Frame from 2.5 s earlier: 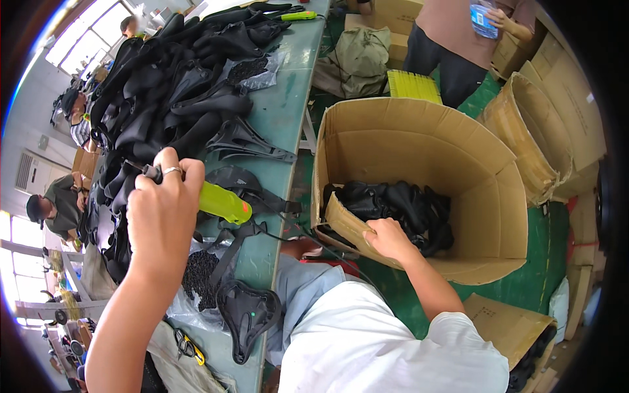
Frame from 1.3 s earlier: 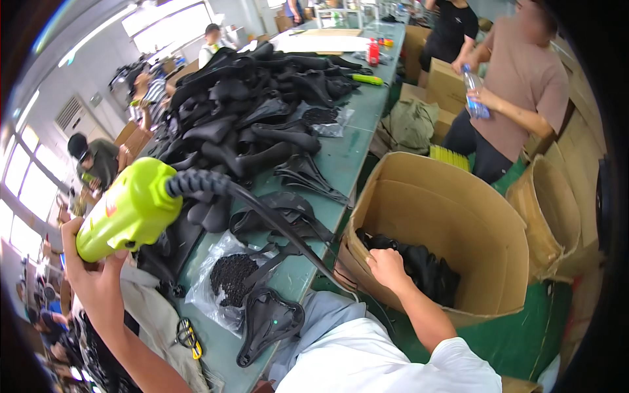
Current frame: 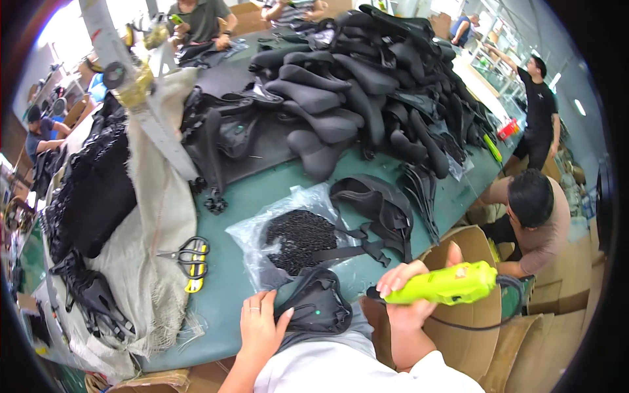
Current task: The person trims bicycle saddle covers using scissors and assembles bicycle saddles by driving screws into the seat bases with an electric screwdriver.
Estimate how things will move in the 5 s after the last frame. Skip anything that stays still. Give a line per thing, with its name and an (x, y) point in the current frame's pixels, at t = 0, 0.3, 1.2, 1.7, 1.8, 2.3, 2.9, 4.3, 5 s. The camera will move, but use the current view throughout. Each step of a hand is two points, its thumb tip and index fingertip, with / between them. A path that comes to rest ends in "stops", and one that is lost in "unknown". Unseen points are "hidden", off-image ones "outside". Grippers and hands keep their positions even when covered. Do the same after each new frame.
lime-green electric screwdriver: (432, 286) (398, 271) (415, 281) (395, 316) (390, 314) (383, 306) (381, 302) (426, 280) (439, 284)
stack of black plastic saddle shells: (98, 300) (98, 300) (98, 300) (98, 300) (98, 300) (98, 300) (98, 300) (108, 287) (152, 251)
left hand: (290, 312)/(276, 297) (285, 317)/(276, 309) (293, 252)/(289, 253) (317, 333)/(310, 330) (316, 331)/(312, 327) (311, 333)/(305, 327) (311, 334)/(305, 326) (133, 304)/(99, 296) (164, 298)/(135, 273)
right hand: (413, 300)/(448, 244) (366, 274)/(398, 239) (379, 279)/(404, 255) (351, 334)/(372, 296) (347, 335)/(365, 296) (364, 314)/(371, 280) (367, 317)/(367, 279) (412, 276)/(419, 250) (415, 283)/(424, 260)

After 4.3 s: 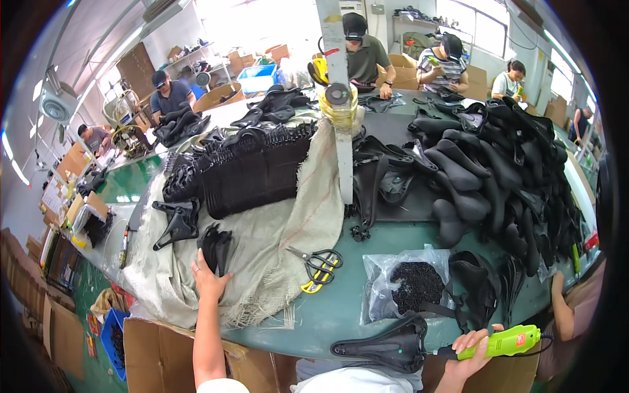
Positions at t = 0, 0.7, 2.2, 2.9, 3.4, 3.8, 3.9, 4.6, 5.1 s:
lime-green electric screwdriver: (493, 345) (501, 350) (507, 360) (508, 360) (499, 355) (443, 359) (442, 358) (445, 356) (485, 353)
black bicycle saddle: (389, 348) (389, 348) (389, 348) (391, 349) (393, 347) (398, 346) (398, 346) stops
stack of black plastic saddle shells: (215, 250) (291, 244) (325, 272) stops
black plastic saddle shell: hidden hidden (385, 352) (385, 353) (389, 351) (393, 350) (393, 350) (397, 348) (401, 348)
left hand: (228, 275)/(199, 252) (275, 286)/(264, 253) (350, 360)/(359, 352) (375, 378)/(399, 360) (380, 378)/(400, 358) (389, 378)/(404, 358) (390, 379)/(405, 358) (394, 376)/(413, 354) (396, 360)/(417, 352)
right hand: (487, 337)/(497, 321) (487, 343)/(497, 330) (503, 355)/(511, 344) (501, 357)/(508, 345) (476, 354)/(487, 341) (426, 372)/(433, 352) (427, 372)/(433, 353) (429, 370)/(432, 354) (456, 360)/(473, 344)

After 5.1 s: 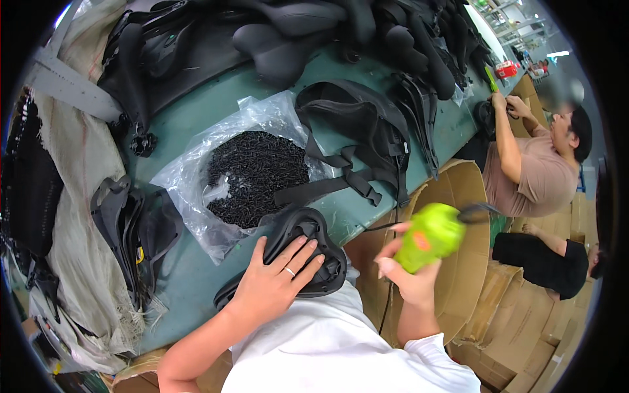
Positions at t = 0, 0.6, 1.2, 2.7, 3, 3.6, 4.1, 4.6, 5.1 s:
lime-green electric screwdriver: (425, 242) (415, 316) (392, 305) (419, 225) (432, 225) (429, 237) (439, 255) (444, 269) (453, 266)
left hand: (296, 281)/(317, 258) (297, 281)/(311, 258) (299, 281)/(311, 259) (242, 225)/(217, 234) (220, 219)/(199, 234) (246, 201)/(237, 198) (270, 208)/(250, 222) (319, 264)/(307, 268) (323, 263)/(313, 255)
right hand: (381, 263)/(398, 229) (359, 319)/(404, 284) (331, 303)/(358, 275) (367, 236)/(388, 204) (385, 232)/(406, 205) (373, 244)/(396, 213) (378, 253)/(408, 219) (372, 274)/(408, 235) (397, 274)/(415, 231)

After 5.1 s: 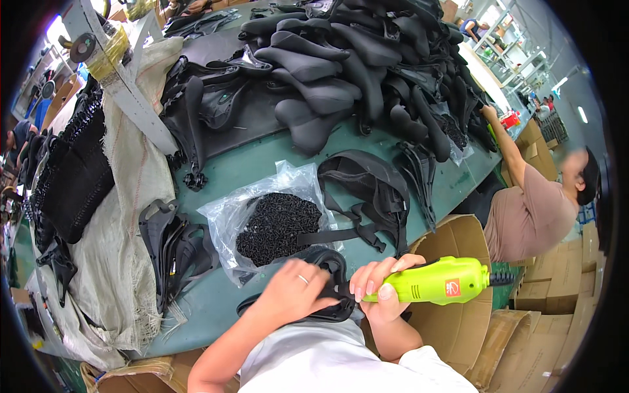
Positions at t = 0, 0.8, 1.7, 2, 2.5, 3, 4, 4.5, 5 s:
lime-green electric screwdriver: (428, 283) (408, 261) (408, 280) (433, 285) (432, 317) (357, 348) (288, 338) (281, 343) (263, 334)
left hand: (331, 292)/(323, 283) (305, 265)/(301, 263) (333, 296)/(327, 293) (338, 306)/(332, 302) (330, 319)/(319, 298) (262, 305)/(251, 300) (269, 305)/(257, 300) stops
right hand: (383, 288)/(398, 258) (364, 251)/(388, 233) (354, 291)/(376, 262) (398, 303)/(408, 270) (403, 331)/(418, 302) (318, 359)/(335, 324) (261, 339)/(267, 312) (252, 338)/(254, 316) (236, 337)/(231, 319)

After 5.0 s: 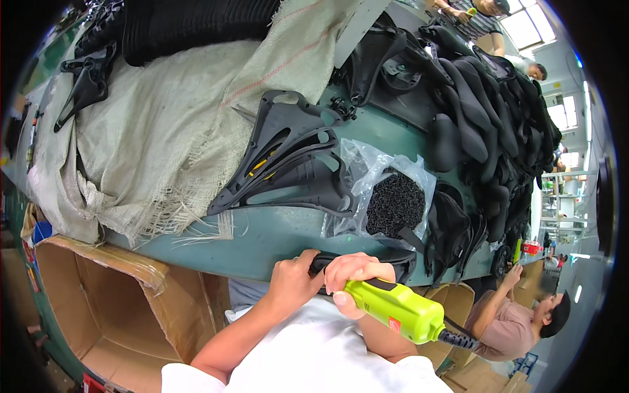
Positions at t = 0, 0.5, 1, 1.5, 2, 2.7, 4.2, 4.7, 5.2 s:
lime-green electric screwdriver: (386, 304) (420, 348) (440, 354) (458, 347) (465, 339) (472, 340) (438, 353) (465, 349) (465, 346)
left hand: (326, 270)/(317, 256) (331, 269)/(315, 258) (361, 215)/(361, 213) (378, 206)/(378, 204) (382, 301)/(384, 295) (384, 310)/(388, 304) (385, 287)/(390, 284) (383, 301)/(391, 295) (379, 312)/(387, 298)
right hand: (329, 294)/(356, 276) (356, 339)/(391, 316) (399, 346)/(432, 328) (424, 337)/(454, 324) (439, 326)/(460, 317) (454, 338)/(466, 323) (406, 339)/(432, 331) (436, 339)/(460, 327) (433, 345)/(457, 329)

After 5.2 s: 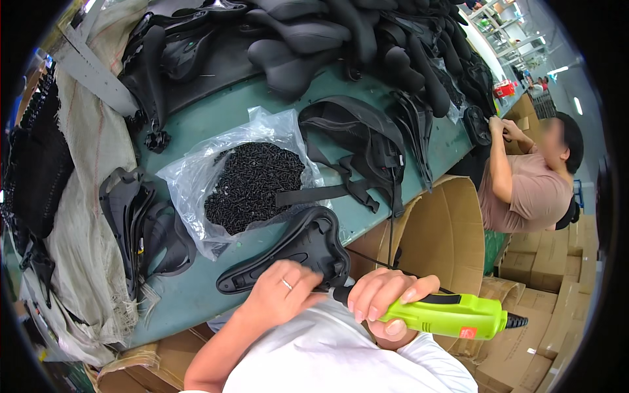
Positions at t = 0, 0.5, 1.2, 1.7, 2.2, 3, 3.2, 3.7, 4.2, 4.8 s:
lime-green electric screwdriver: (435, 313) (423, 321) (434, 305) (431, 275) (439, 270) (438, 263) (434, 265) (438, 259) (434, 272) (441, 278)
left hand: (320, 295)/(316, 280) (315, 293)/(316, 274) (325, 293)/(325, 272) (275, 217)/(287, 178) (284, 220)/(289, 182) (243, 168)/(237, 151) (238, 168)/(232, 154) (275, 213)/(268, 216) (317, 276)/(314, 272) (317, 285)/(313, 280)
right hand: (378, 330)/(409, 295) (361, 328)/(394, 298) (372, 319)/(400, 281) (380, 285)/(399, 251) (400, 276)/(417, 245) (395, 270)/(413, 239) (387, 273)/(407, 242) (388, 263)/(408, 235) (375, 292)/(398, 250) (397, 297)/(410, 256)

